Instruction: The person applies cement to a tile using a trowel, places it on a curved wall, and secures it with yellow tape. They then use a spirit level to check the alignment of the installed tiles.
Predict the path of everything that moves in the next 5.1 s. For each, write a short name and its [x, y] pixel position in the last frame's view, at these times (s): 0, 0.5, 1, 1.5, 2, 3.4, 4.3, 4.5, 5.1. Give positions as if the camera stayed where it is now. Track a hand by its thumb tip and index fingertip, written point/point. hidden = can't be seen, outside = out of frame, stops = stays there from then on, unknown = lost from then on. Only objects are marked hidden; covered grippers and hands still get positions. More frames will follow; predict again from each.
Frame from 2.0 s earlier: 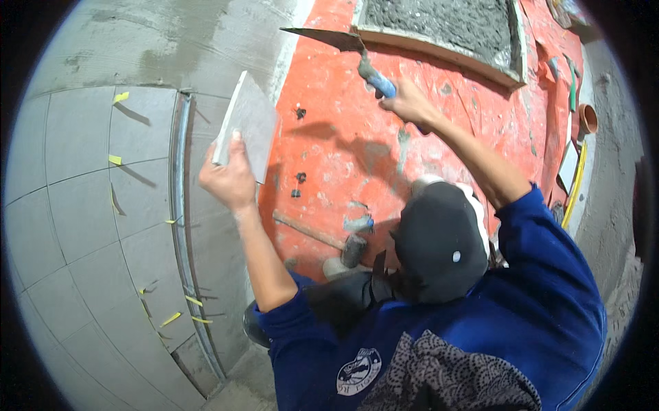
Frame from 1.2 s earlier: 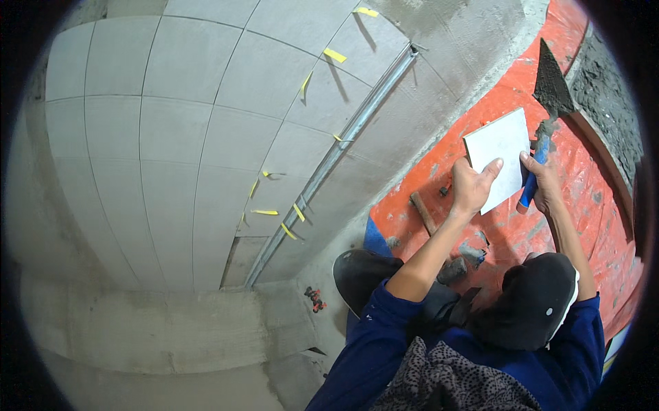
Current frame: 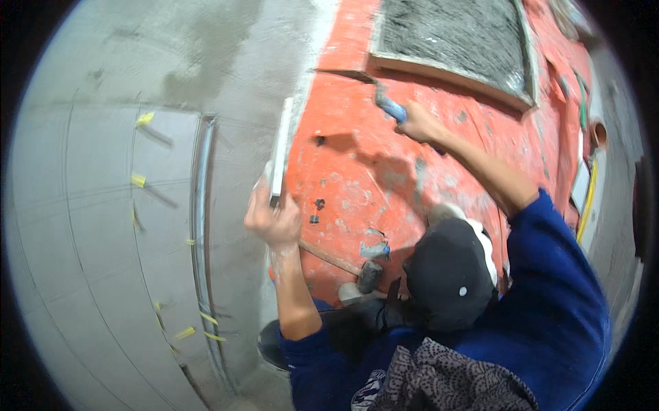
square grey ceramic tile: [282, 150] [338, 184] [351, 191] [356, 169] [352, 166] [347, 107] hidden hidden hidden
blue-handled trowel: [378, 91] [377, 112] [383, 116] [404, 96] [416, 107] [412, 77] hidden hidden hidden
left hand: [282, 173]/[276, 168] [331, 195]/[325, 191] [342, 192]/[335, 192] [334, 179]/[306, 178] [317, 188]/[347, 162] [294, 115]/[306, 112] outside unknown
right hand: [400, 125]/[405, 121] [370, 156]/[364, 136] [376, 161]/[377, 153] [383, 140]/[388, 127] [384, 152]/[387, 139] [388, 123]/[389, 115] unknown

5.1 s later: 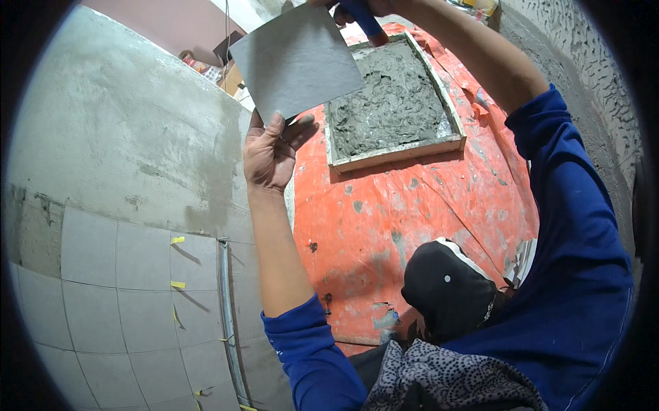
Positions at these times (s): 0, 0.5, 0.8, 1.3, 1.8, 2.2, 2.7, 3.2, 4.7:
square grey ceramic tile: [297, 62] [220, 78] [200, 100] [177, 114] [173, 139] [216, 130] [234, 148] [247, 154] [246, 179]
blue-handled trowel: [360, 14] [329, 14] [280, 29] [260, 37] [243, 64] [296, 57] [313, 95] [321, 97] [318, 131]
left hand: [274, 116]/[274, 98] [235, 127]/[223, 116] [215, 141]/[204, 136] [200, 160]/[193, 153] [199, 182]/[186, 177] [131, 283]/[98, 271] [130, 304]/[107, 289] [123, 307]/[103, 294] [72, 261]/[71, 233]
right hand: [314, 1]/[314, 7] [308, 50]/[306, 52] [257, 73]/[259, 70] [236, 87]/[240, 86] [224, 110]/[226, 112] [268, 96]/[265, 96] [287, 129]/[287, 129] [296, 132]/[298, 133] [291, 159]/[296, 157]

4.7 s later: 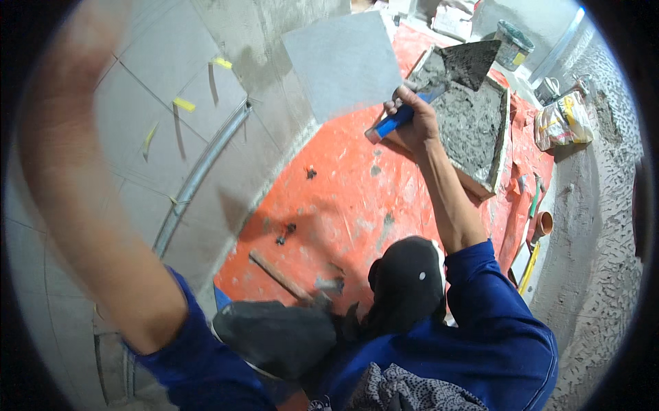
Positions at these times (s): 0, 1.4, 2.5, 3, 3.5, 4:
square grey ceramic tile: [344, 66] [402, 201] [317, 212] [322, 222] [333, 214] [343, 211]
blue-handled trowel: [441, 88] [469, 167] [484, 108] [482, 95] [478, 113] [503, 133]
right hand: [400, 86]/[401, 88] [436, 187]/[433, 175] [497, 121]/[497, 115] [489, 102]/[489, 102] [494, 122]/[490, 119] [510, 151]/[504, 143]

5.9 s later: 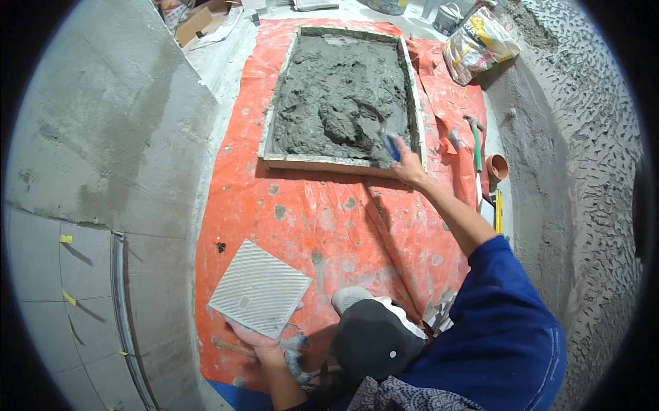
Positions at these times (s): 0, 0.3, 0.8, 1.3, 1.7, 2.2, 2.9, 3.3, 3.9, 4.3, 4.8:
square grey ceramic tile: [258, 289] [255, 286] [258, 293] [260, 296] [260, 296] [256, 296] [248, 298] [244, 281] [259, 282] [250, 297] [257, 295]
blue-handled trowel: [383, 128] [431, 61] [409, 102] [409, 114] [384, 116] [406, 93] [369, 87] [359, 103] [377, 121] [394, 136] [378, 158]
left hand: [222, 314]/[253, 275] [224, 311]/[255, 276] [223, 309]/[250, 277] [223, 311]/[248, 283] [223, 311]/[248, 283] [219, 306]/[243, 281] [213, 301]/[237, 280] [214, 293]/[237, 269] [226, 304]/[249, 275] [218, 318]/[237, 286] [223, 313]/[244, 285]
right hand: [393, 147]/[392, 115] [423, 105]/[434, 73] [427, 126]/[422, 110] [423, 124]/[420, 125] [410, 131]/[394, 120] [407, 114]/[404, 109] [370, 103]/[370, 93] [379, 126]/[368, 102] [391, 139]/[396, 129] [414, 156]/[417, 146] [400, 166]/[398, 154]

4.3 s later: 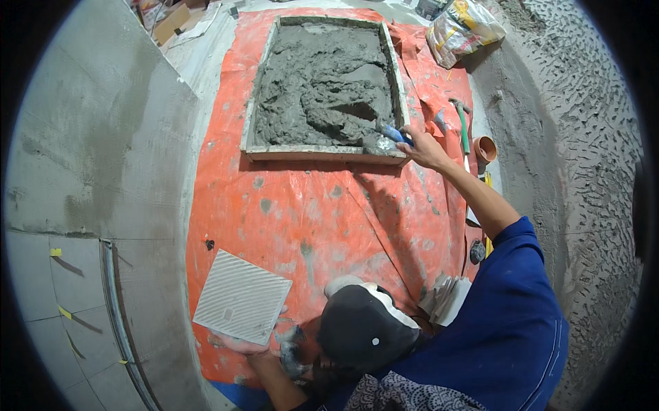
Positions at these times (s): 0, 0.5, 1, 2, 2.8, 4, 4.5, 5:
square grey ceramic tile: [241, 297] [248, 295] [244, 298] [247, 295] [243, 284] [267, 205] [233, 213] [241, 240]
blue-handled trowel: [378, 124] [363, 147] [351, 105] [388, 112] [336, 128] [328, 178] [384, 151] [387, 96]
left hand: [211, 321]/[228, 287] [216, 316]/[235, 285] [213, 319]/[231, 289] [215, 317]/[233, 286] [209, 312]/[228, 278] [211, 225]/[232, 191] [187, 240]/[203, 206] unknown
right hand: [400, 144]/[402, 133] [385, 154]/[383, 143] [373, 112]/[371, 98] [409, 122]/[410, 122] [348, 142]/[348, 134] [359, 180]/[345, 161] [401, 179]/[399, 160] [410, 108]/[402, 104]

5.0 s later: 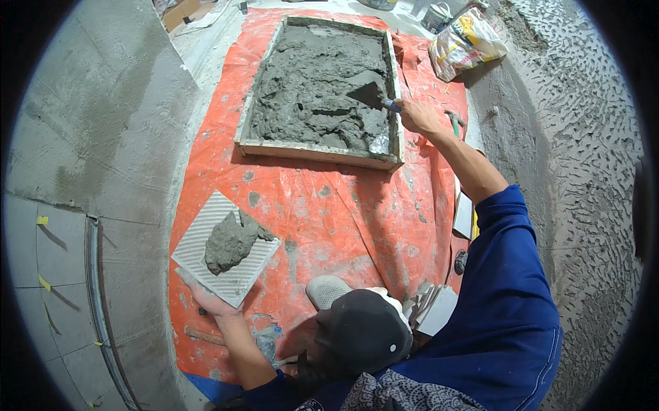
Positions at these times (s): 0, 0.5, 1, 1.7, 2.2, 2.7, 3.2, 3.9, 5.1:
square grey ceramic tile: [226, 228] [231, 253] [245, 198] [199, 232] [169, 248] [165, 246] [163, 250] [153, 245] [181, 238]
blue-handled trowel: [383, 102] [333, 119] [337, 90] [270, 177] [187, 208] [210, 283] [204, 262] [219, 267] [244, 206]
right hand: [405, 114]/[397, 110] [345, 129]/[342, 124] [374, 131]/[365, 102] [369, 184]/[306, 170] [263, 195]/[204, 201] [253, 289]/[263, 280] [261, 276]/[220, 251] [278, 288]/[244, 255] [341, 185]/[279, 206]

